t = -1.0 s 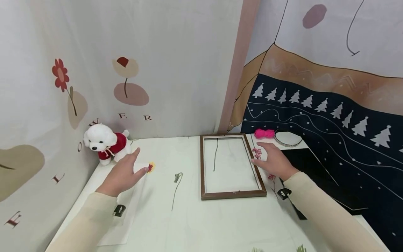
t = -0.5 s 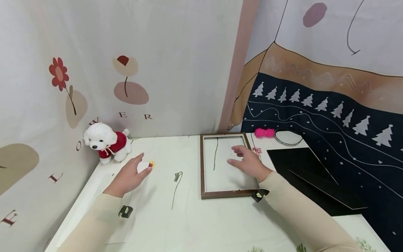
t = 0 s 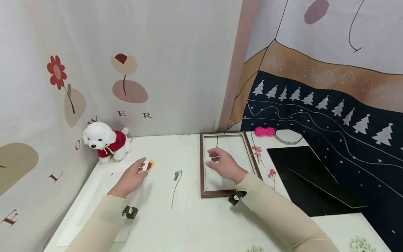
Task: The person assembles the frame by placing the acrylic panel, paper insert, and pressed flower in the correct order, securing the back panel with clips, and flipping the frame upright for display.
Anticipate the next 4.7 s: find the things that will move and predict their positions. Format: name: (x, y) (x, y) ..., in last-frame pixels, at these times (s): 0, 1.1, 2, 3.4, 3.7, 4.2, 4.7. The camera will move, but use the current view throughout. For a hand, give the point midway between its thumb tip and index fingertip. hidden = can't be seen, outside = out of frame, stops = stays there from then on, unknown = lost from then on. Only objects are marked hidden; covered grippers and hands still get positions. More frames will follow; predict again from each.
clear acrylic panel: (167, 176) (167, 176) (167, 175) (168, 174) (168, 174) (173, 172) (183, 170)
left hand: (140, 165) (143, 169) (140, 166) (139, 168) (139, 168) (139, 164) (150, 163)
right hand: (201, 158) (177, 165) (178, 161) (184, 156) (185, 156) (193, 159) (203, 158)

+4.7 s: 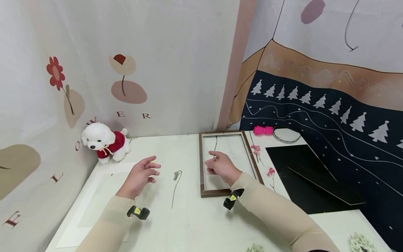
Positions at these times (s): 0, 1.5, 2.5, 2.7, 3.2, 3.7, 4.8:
clear acrylic panel: (183, 170) (225, 160) (226, 161) (226, 161) (226, 162) (224, 162) (209, 165)
brown wooden picture frame: (228, 162) (228, 162) (228, 162) (228, 162) (228, 162) (225, 163) (209, 165)
left hand: (150, 163) (196, 160) (199, 164) (198, 164) (199, 167) (195, 168) (177, 173)
right hand: (202, 157) (244, 159) (247, 162) (247, 162) (246, 162) (247, 164) (231, 168)

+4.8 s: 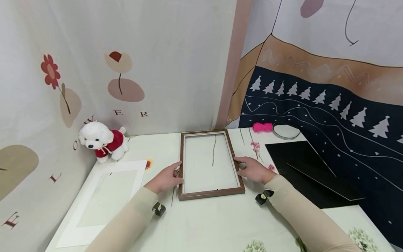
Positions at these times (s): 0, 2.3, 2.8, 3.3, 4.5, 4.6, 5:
white paper mat: (108, 198) hidden (112, 197) (119, 196) (130, 186) (136, 182) (159, 167)
right hand: (230, 165) (157, 186) (137, 197) (135, 197) (151, 181) (155, 177) (179, 166)

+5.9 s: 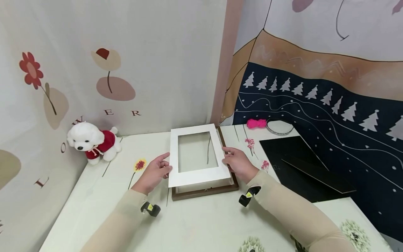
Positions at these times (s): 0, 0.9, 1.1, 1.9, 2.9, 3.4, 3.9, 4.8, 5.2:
left hand: (165, 160) (171, 164) (171, 166) (171, 170) (173, 178) stops
right hand: (216, 154) (222, 155) (223, 155) (221, 160) (263, 165) (258, 169) (256, 173) (261, 183) (261, 184)

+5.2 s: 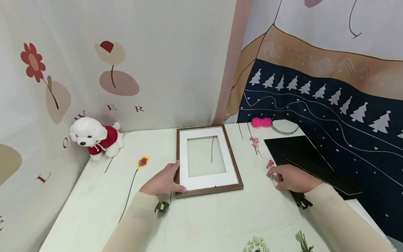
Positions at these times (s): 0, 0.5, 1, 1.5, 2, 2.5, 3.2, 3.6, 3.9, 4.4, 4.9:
pink pressed flower sprig: (271, 169) (271, 169) (271, 169) (271, 170) (271, 169) (254, 161) (218, 149) (218, 152) (217, 151) (215, 149) (215, 147)
right hand: (266, 183) (266, 183) (266, 184) (265, 185) (265, 186) (244, 175) (209, 158) (209, 161) (208, 161) (209, 154) (240, 142)

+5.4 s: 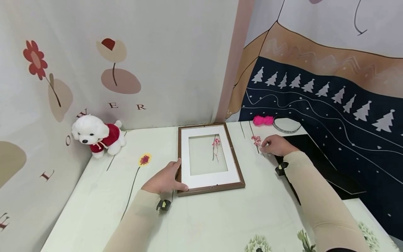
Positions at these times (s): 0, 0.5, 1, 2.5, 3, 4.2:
pink pressed flower sprig: (257, 142) (255, 142) (253, 140) (201, 146) (199, 146) (198, 147)
right hand: (257, 150) (257, 152) (255, 150) (199, 151) (194, 152) (285, 146)

